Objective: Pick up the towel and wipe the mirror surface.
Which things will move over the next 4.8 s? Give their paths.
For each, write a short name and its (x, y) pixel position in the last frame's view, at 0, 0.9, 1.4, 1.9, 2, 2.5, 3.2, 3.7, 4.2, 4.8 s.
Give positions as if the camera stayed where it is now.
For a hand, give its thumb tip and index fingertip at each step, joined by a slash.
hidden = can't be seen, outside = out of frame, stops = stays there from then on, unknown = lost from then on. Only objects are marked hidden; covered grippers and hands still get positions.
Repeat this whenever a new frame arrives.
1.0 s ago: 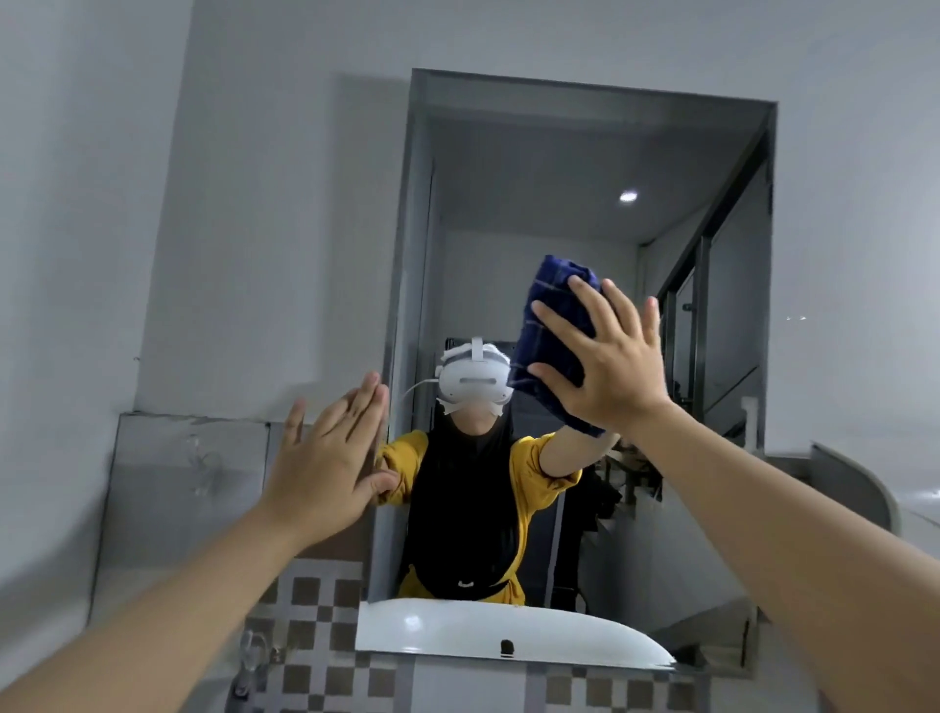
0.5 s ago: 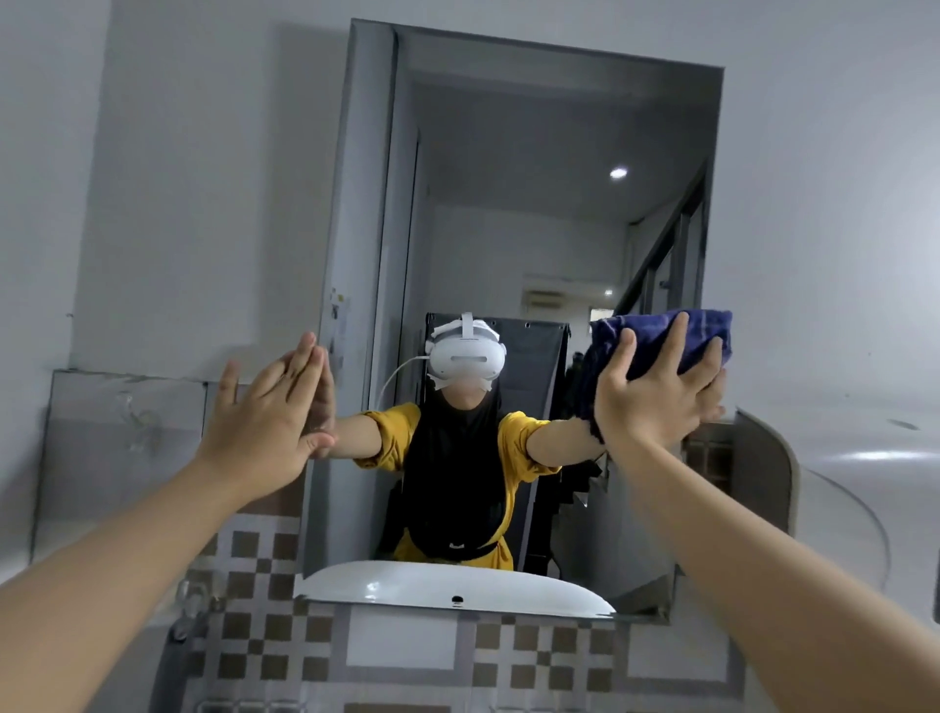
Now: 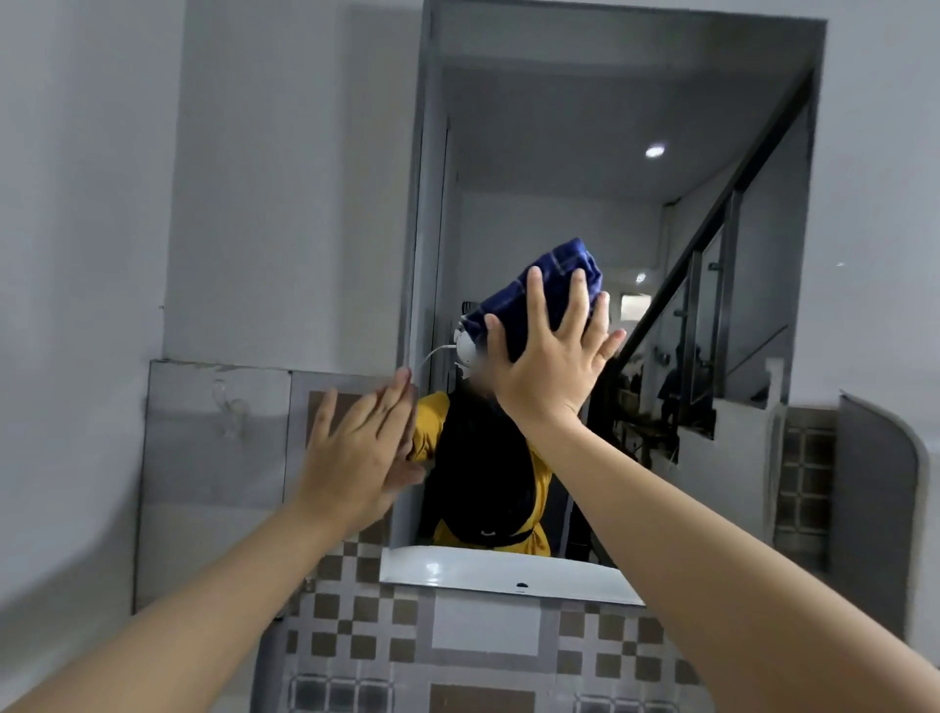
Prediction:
blue plaid towel: (532, 306) (522, 382) (709, 428) (645, 453) (599, 444) (436, 485) (678, 577) (551, 558) (429, 558) (409, 566)
left hand: (425, 468)/(408, 388) (407, 504)/(396, 439) (411, 501)/(395, 437) (406, 505)/(395, 434) (403, 509)/(394, 436) (382, 563)/(371, 468) (384, 559)/(371, 469) (383, 560)/(368, 468) (364, 526)/(367, 462) (375, 511)/(401, 488)
right hand: (493, 317)/(536, 271) (493, 412)/(503, 349) (681, 440)/(711, 383) (612, 445)/(661, 413) (560, 445)/(606, 407) (407, 510)/(421, 456) (654, 566)/(707, 536) (500, 559)/(568, 521) (415, 564)/(434, 521) (428, 526)/(421, 495)

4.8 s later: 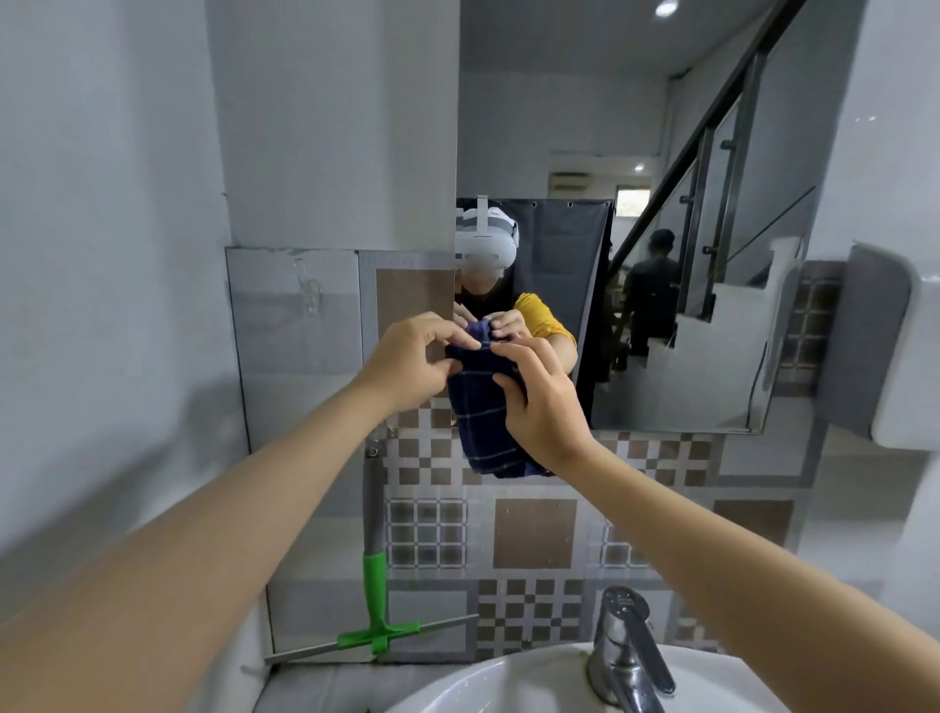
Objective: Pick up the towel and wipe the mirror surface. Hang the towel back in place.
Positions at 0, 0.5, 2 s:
blue plaid towel: (491, 400) (433, 436) (305, 334)
left hand: (458, 362)/(478, 342) (385, 358)/(395, 349) (243, 287)/(277, 283)
right hand: (503, 370)/(495, 346) (439, 348)/(448, 348) (356, 308)/(329, 275)

